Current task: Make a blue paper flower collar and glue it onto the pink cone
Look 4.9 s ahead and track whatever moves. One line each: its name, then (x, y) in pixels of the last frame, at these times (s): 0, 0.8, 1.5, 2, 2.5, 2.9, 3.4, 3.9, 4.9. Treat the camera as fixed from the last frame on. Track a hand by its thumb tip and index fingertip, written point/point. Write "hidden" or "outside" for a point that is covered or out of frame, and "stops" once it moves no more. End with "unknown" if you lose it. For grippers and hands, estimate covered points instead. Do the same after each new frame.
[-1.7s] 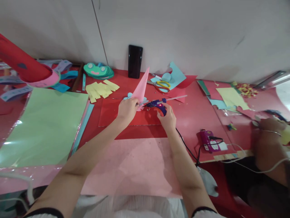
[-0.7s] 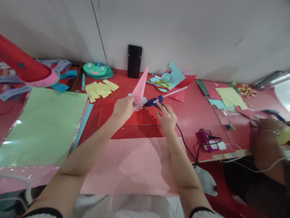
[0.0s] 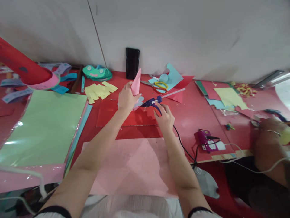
pink paper cone: (136, 85) (133, 88) (131, 92) (129, 89) stops
blue paper flower collar: (137, 102) (133, 104) (130, 102) stops
dark blue hot glue gun: (153, 103) (152, 103) (152, 103) (149, 104) (146, 104) (145, 104) (145, 103) (146, 103) (150, 104)
left hand: (139, 94)/(134, 83) (136, 97)/(136, 84) (133, 110)/(136, 109) (129, 105)/(129, 105) (130, 105)/(129, 106) (129, 104)/(128, 105) (129, 104)/(129, 105) (130, 103)/(129, 106) (125, 103)/(125, 103)
right hand: (157, 110)/(156, 102) (155, 109)/(155, 102) (155, 111)/(155, 103) (153, 111)/(152, 103) (149, 111)/(148, 104) (149, 112)/(147, 104) (150, 111)/(146, 104) (149, 111)/(147, 103) (152, 112)/(152, 103)

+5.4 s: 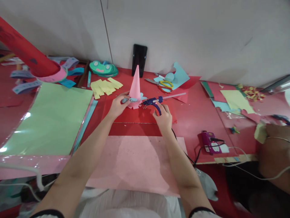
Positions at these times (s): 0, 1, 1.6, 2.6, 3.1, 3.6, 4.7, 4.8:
blue paper flower collar: (135, 99) (135, 101) (135, 101) (135, 101) (136, 104) (139, 105) (135, 103) (134, 102)
left hand: (130, 100)/(130, 100) (131, 101)/(131, 100) (131, 101)/(130, 101) (131, 100)/(128, 99) (129, 105)/(129, 102) (145, 100)/(132, 84) (133, 106)/(136, 106) (132, 105)/(133, 105)
right hand: (157, 111)/(156, 102) (158, 110)/(158, 101) (158, 110)/(157, 101) (156, 110)/(163, 98) (157, 109)/(164, 99) (156, 110)/(163, 99) stops

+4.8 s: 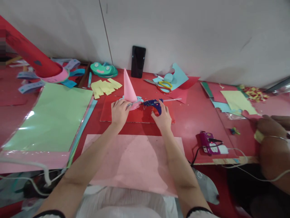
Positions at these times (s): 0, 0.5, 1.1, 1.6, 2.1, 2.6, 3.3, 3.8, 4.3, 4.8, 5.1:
pink paper cone: (129, 90) (129, 89) (130, 89) (132, 88) (132, 87) (133, 87) (134, 87) (132, 89) (131, 87) (127, 83) (127, 83)
left hand: (130, 104)/(131, 105) (128, 104)/(130, 104) (129, 104)/(130, 104) (128, 104)/(130, 104) (127, 104)/(130, 104) (125, 104)/(128, 104) (126, 104)/(129, 104) (127, 106)/(128, 99) (139, 99)/(126, 83) (131, 96)/(122, 80) (130, 96)/(122, 80)

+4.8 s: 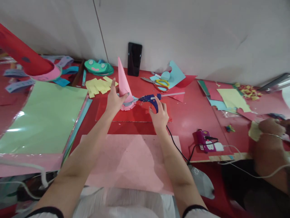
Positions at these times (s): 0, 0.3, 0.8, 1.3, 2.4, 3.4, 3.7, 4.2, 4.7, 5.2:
pink paper cone: (123, 82) (123, 82) (125, 84) (130, 88) (136, 93) (136, 94) stops
blue paper flower collar: (128, 102) (128, 102) (130, 102) (133, 105) (134, 107) stops
dark blue hot glue gun: (151, 99) (151, 100) (151, 101) (185, 104) (181, 106) stops
left hand: (127, 95)/(117, 79) (126, 95)/(117, 79) (128, 97)/(122, 81) (132, 100)/(129, 86) (123, 103)/(117, 97) (124, 104)/(120, 96) (124, 107)/(127, 102) (133, 110)/(131, 98) (131, 111)/(131, 101) (131, 111)/(126, 97)
right hand: (152, 107)/(155, 97) (153, 108)/(155, 98) (150, 108)/(154, 98) (188, 107)/(192, 103) (143, 107)/(143, 105) (139, 108)/(141, 106) (136, 108)/(140, 101) (135, 112)/(139, 102) (135, 113)/(139, 103) (135, 113)/(141, 102)

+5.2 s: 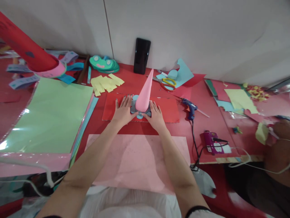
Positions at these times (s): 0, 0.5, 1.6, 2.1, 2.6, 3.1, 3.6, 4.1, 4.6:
left hand: (138, 111)/(132, 96) (134, 108)/(136, 100) (135, 108)/(136, 100) (133, 107)/(133, 96) (135, 109)/(136, 100) (137, 109)/(135, 100) (137, 110)/(139, 102) (135, 108)/(134, 100) (135, 108)/(134, 100)
right hand: (142, 113)/(148, 101) (149, 111)/(148, 101) (147, 110)/(148, 102) (149, 110)/(148, 103) (154, 108)/(151, 100) (153, 108)/(150, 102) (156, 108)/(149, 103) (149, 108)/(147, 101) (149, 108)/(148, 101)

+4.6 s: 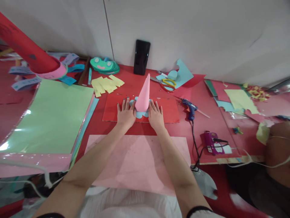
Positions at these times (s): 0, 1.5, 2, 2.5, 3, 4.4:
pink paper cone: (144, 97) (151, 100) (151, 100) (151, 100) (151, 100) (146, 99)
left hand: (135, 109)/(134, 101) (139, 112)/(140, 103) (139, 112)/(140, 104) (138, 111)/(138, 102) (142, 117)/(139, 107) (140, 112)/(136, 102)
right hand: (149, 109)/(148, 102) (144, 107)/(150, 101) (144, 107)/(150, 100) (144, 107)/(150, 100) (143, 107)/(150, 99) (152, 106)/(156, 97)

